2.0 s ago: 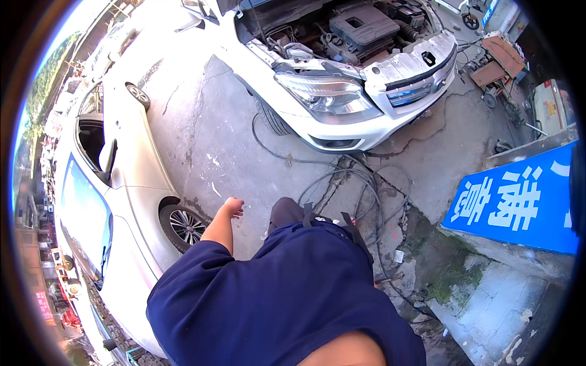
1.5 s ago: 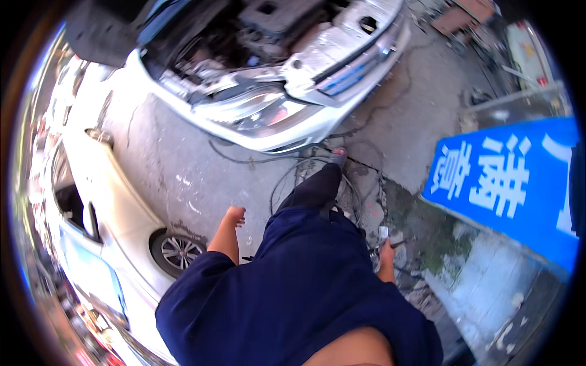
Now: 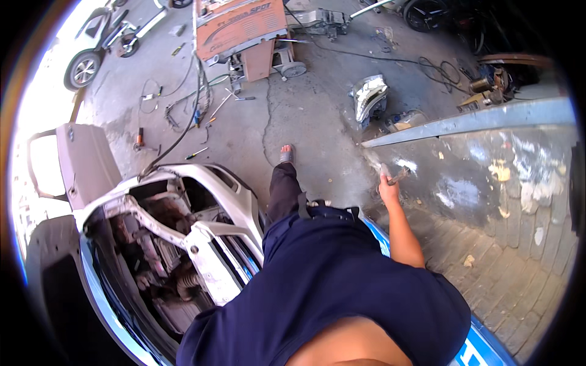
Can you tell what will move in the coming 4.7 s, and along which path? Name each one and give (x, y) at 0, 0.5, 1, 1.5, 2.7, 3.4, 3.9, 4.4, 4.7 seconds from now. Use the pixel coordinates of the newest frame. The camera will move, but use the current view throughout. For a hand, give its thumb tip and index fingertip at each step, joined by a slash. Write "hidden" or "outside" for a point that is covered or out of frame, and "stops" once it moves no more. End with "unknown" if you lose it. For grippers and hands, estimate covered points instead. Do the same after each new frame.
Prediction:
metal slide hammer dent puller: (393, 180) (398, 149) (415, 88) (411, 7) outside (161, 22) (112, 99) (125, 121) (148, 129)
left hand: (259, 269)/(259, 268) (272, 23)/(274, 23) outside outside outside outside (201, 16)/(204, 15) (182, 99)/(186, 98) (202, 114)/(207, 108)
right hand: (379, 180)/(379, 191) (386, 145)/(384, 153) (406, 83)/(406, 88) (398, 10)/(402, 15) outside (165, 21)/(168, 18) (115, 97)/(116, 93) (129, 124)/(130, 117) (156, 129)/(155, 123)

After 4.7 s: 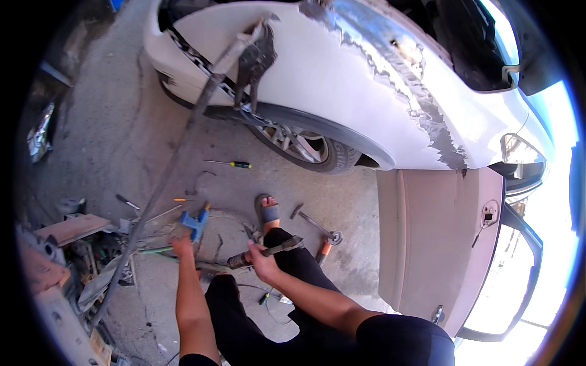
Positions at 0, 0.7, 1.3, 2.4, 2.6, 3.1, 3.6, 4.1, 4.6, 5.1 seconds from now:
metal slide hammer dent puller: (264, 253) (285, 233) (299, 270) (300, 135) (276, 103) (258, 95) (257, 81) (269, 71) (266, 92) (268, 84)
blue spot welding gun: (196, 223) (203, 241) (178, 292) (191, 324) (191, 326) (182, 331) (188, 345) (194, 351) (190, 357) (201, 355)
left hand: (177, 232)/(169, 239) (180, 229)/(178, 236) (139, 266)/(146, 266) (192, 301)/(182, 294) (193, 308)/(194, 300) (180, 316)/(175, 305) (180, 321)/(181, 314) (191, 334)/(189, 324) (184, 343)/(179, 333) (189, 341)/(183, 329)
right hand: (243, 244)/(244, 257) (268, 222)/(275, 241) (355, 206)/(352, 253) (278, 108)/(273, 158) (278, 105)/(242, 144) (252, 106)/(223, 144) (255, 102)/(223, 134) (260, 84)/(230, 117) (254, 99)/(230, 134) (255, 92)/(241, 133)

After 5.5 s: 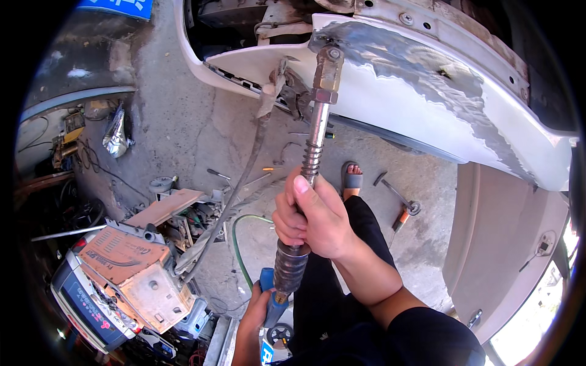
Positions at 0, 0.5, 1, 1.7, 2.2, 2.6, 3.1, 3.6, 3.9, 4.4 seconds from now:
metal slide hammer dent puller: (309, 174) (317, 169) (326, 189) (329, 188) (313, 185) (317, 179) stops
blue spot welding gun: (273, 300) (288, 280) (276, 269) (283, 221) (280, 219) (281, 212) (289, 218) stops
orange and black angle grinder: (405, 216) (405, 216) (405, 216) (405, 216) (405, 216) (405, 216) (409, 213) (414, 295) outside outside
left hand: (267, 289)/(266, 279) (283, 269)/(279, 262) (274, 256)/(253, 249) (283, 215)/(269, 218) (273, 213)/(264, 219) (260, 208)/(260, 211) (263, 225)/(258, 229) (262, 260)/(261, 262) (316, 287)/(311, 284) (423, 345)/(427, 344)
right hand: (300, 177)/(297, 200) (300, 169)/(302, 183) (311, 188)/(307, 197) (332, 177)/(330, 180) (320, 182)/(317, 183) (392, 227)/(395, 230) (401, 214)/(411, 215) (405, 292)/(412, 291) outside outside

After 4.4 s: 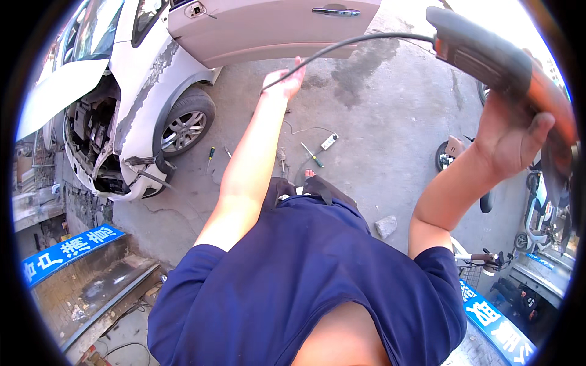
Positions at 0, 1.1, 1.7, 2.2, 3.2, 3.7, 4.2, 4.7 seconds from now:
orange and black angle grinder: (522, 82) (490, 149) (428, 108) (240, 89) (137, 148) (139, 146) (137, 158) (135, 162)
left hand: (282, 75)/(296, 68) outside (291, 82)/(279, 73) (239, 139)/(205, 116) (183, 167)/(171, 150) (175, 165)/(171, 149) (174, 172)/(173, 163) (163, 160)/(160, 161)
right hand: (549, 120)/(546, 78) (491, 174)/(489, 148) (435, 123)/(432, 98) (228, 109)/(217, 80) (141, 150)/(139, 134) (144, 147)/(146, 137) (139, 167)/(139, 161) (137, 169)/(137, 162)

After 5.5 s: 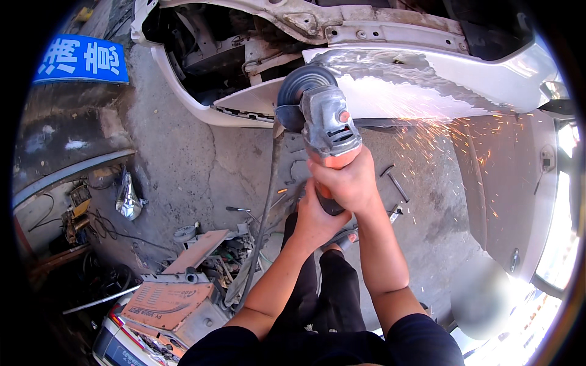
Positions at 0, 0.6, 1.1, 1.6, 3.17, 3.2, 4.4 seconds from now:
orange and black angle grinder: (330, 142) (330, 139) (332, 138) (331, 142) (349, 156) (356, 160) outside
left hand: (353, 209)/(324, 171) (357, 212)/(325, 173) (354, 207)/(324, 184) (359, 208)/(326, 185) (370, 218)/(340, 194) (373, 226)/(345, 202) outside
right hand: (311, 164)/(321, 146) (315, 164)/(320, 151) (319, 166)/(316, 145) (322, 168)/(315, 144) (342, 175)/(339, 154) (350, 180)/(348, 159) outside

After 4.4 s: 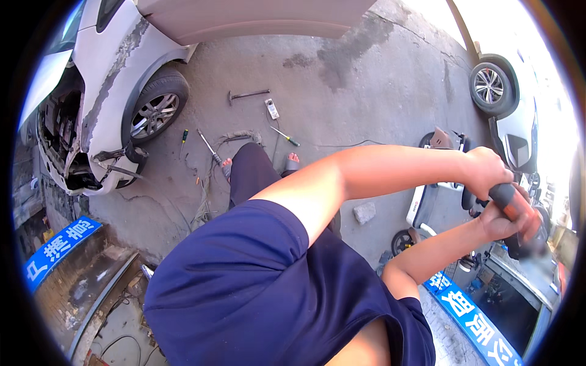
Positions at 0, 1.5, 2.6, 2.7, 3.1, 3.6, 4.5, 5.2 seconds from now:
metal slide hammer dent puller: (211, 149) (211, 149) (211, 149) (211, 149) (211, 149) (217, 145) (182, 176) (127, 197)
blue spot welding gun: hidden (245, 189) (228, 198) (233, 209) (234, 209) (231, 207) (228, 217) (223, 236)
orange and black angle grinder: (517, 210) (319, 97) (306, 102) stops
left hand: (482, 196)/(501, 183) (244, 188)/(250, 193) (221, 214)/(220, 213) (221, 209)/(228, 207) (224, 198)/(240, 198) (226, 207)/(232, 203) (218, 216)/(225, 217) (215, 221)/(225, 223)
right hand: (527, 217)/(529, 199) (315, 106)/(325, 97) (234, 206)/(230, 206) (232, 208)/(228, 211) (235, 208)/(229, 204) (214, 143)/(218, 142) (170, 153)/(175, 159) (138, 191)/(151, 186)

